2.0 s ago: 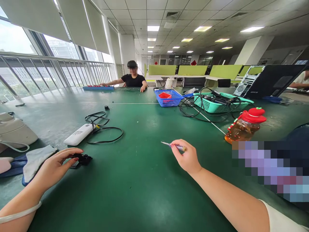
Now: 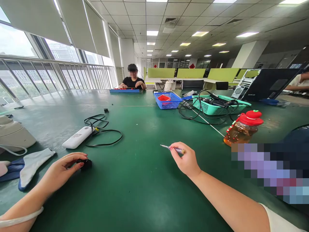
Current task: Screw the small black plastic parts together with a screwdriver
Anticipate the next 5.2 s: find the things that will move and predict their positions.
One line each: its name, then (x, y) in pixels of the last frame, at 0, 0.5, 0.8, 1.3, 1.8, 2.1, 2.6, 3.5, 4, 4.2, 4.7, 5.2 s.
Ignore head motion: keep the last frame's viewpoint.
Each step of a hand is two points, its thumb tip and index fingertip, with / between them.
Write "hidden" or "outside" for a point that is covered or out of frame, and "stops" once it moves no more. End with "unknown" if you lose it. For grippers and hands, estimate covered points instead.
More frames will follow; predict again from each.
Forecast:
slim clear-handled screwdriver: (173, 148) (173, 148) (173, 148) (173, 149) (173, 148) (173, 148) (172, 148) (173, 148) (170, 150) (167, 151) (165, 167) (164, 166)
black plastic housing: hidden hidden hidden hidden hidden (83, 166) (83, 164) (85, 165) (104, 164) (143, 162) (155, 151) (155, 151)
left hand: (85, 164)/(85, 159) (85, 165)/(86, 160) (86, 165)/(87, 159) (80, 159)/(84, 157) (77, 162)/(77, 159) (79, 166)/(81, 154) (84, 167)/(88, 155) (87, 167)/(93, 158) (103, 167)/(107, 158) (143, 166)/(150, 157) (156, 154)/(159, 145) (156, 154)/(160, 146)
right hand: (172, 147)/(170, 151) (172, 147)/(170, 151) (172, 147)/(170, 150) (172, 147)/(170, 151) (172, 147)/(170, 150) (172, 147)/(170, 151) (172, 147)/(170, 151) (172, 147)/(170, 151) (170, 150)/(167, 152) (166, 152)/(162, 153) (162, 167)/(162, 171) (161, 167)/(162, 171)

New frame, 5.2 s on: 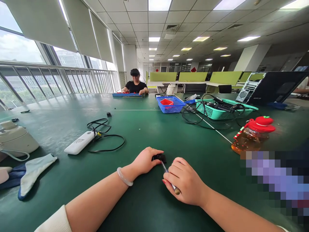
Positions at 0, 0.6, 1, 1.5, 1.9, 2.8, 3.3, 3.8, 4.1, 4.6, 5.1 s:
slim clear-handled screwdriver: (169, 177) (171, 177) (171, 180) (169, 178) (170, 179) (177, 169) (180, 162) (183, 156) (186, 157) (178, 163) (176, 162)
small black plastic insert: hidden hidden hidden hidden hidden hidden hidden (165, 155) (166, 158) (170, 165) hidden
right hand: (166, 177)/(167, 181) (167, 176)/(169, 182) (165, 178)/(168, 184) (164, 179)/(169, 184) (165, 178)/(169, 183) (174, 166)/(173, 173) (179, 157)/(176, 165) (182, 149)/(179, 159) (184, 148)/(183, 160) (175, 156)/(175, 167) (171, 157)/(174, 168)

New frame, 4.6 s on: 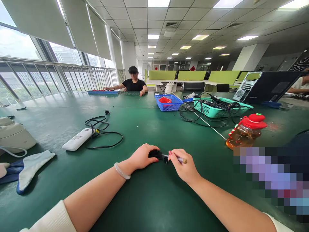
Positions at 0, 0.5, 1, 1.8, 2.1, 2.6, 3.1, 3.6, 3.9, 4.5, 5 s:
slim clear-handled screwdriver: (174, 158) (172, 157) (175, 158) (173, 163) (173, 159) (191, 152) (190, 152) (189, 151) stops
black plastic housing: (155, 154) (155, 154) (155, 154) (155, 155) (155, 155) (156, 155) (159, 158) (150, 167) (100, 169) hidden hidden
small black plastic insert: (166, 160) hidden hidden hidden hidden (173, 159) (167, 158) (154, 168) hidden hidden hidden
left hand: (158, 160)/(160, 150) (158, 160)/(160, 150) (158, 161)/(160, 149) (159, 163)/(162, 151) (158, 160)/(161, 151) (148, 147)/(154, 146) (168, 164)/(167, 149) (153, 171)/(157, 167) (101, 173)/(110, 167) (97, 174)/(101, 167) (72, 161)/(76, 157)
right hand: (171, 151)/(171, 162) (167, 152)/(170, 163) (170, 151)/(173, 163) (168, 159)/(168, 168) (168, 153)/(168, 164) (191, 137)/(190, 155) (193, 137)/(191, 154) (192, 137)/(190, 153) (189, 137)/(188, 152) stops

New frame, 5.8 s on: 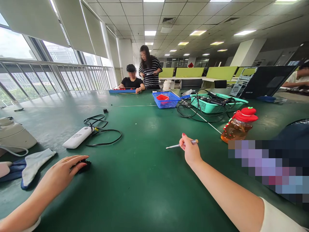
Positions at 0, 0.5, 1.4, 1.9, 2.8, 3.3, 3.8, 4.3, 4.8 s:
slim clear-handled screwdriver: (182, 144) (182, 144) (182, 144) (182, 145) (168, 148) (161, 155) (167, 158) (162, 160) (161, 161)
black plastic housing: hidden hidden (85, 164) (83, 165) (154, 151) (152, 147) (155, 145) stops
left hand: (85, 161)/(87, 157) (86, 166)/(88, 161) (88, 165)/(90, 153) (83, 167)/(87, 156) (157, 152)/(159, 148) (154, 151)/(156, 142) (156, 148)/(158, 141) stops
right hand: (182, 132)/(182, 147) (181, 133)/(182, 147) (182, 133)/(182, 147) (181, 133)/(182, 147) (165, 153)/(162, 150) (160, 157)/(158, 158) (161, 158)/(164, 163) (155, 162)/(162, 165) (155, 162)/(161, 166)

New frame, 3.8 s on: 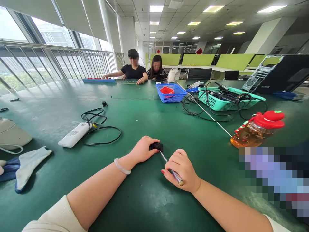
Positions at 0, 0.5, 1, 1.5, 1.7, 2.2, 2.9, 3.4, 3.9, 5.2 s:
slim clear-handled screwdriver: (170, 167) (165, 167) (163, 167) (165, 168) (166, 167) (165, 167) (165, 167) (163, 167) (170, 156) (167, 166)
right hand: (164, 168)/(167, 172) (157, 169)/(164, 171) (156, 168)/(162, 172) (158, 167)/(163, 171) (157, 168)/(163, 170) (158, 168)/(164, 170) (159, 165)/(162, 168) (159, 166)/(164, 170) (164, 156)/(165, 159) (162, 165)/(166, 169)

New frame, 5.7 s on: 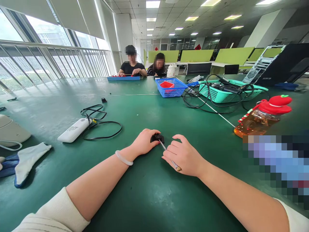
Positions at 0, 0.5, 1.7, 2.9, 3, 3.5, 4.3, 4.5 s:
slim clear-handled screwdriver: (169, 155) (170, 154) (179, 133) (181, 133) (182, 133) (174, 145) (176, 139) (177, 138)
right hand: (164, 155)/(169, 159) (166, 154)/(169, 158) (179, 130)/(175, 132) (181, 130)/(183, 132) (182, 131)/(184, 132) (173, 146)/(171, 146) (176, 138)/(174, 141) (176, 137)/(175, 137)

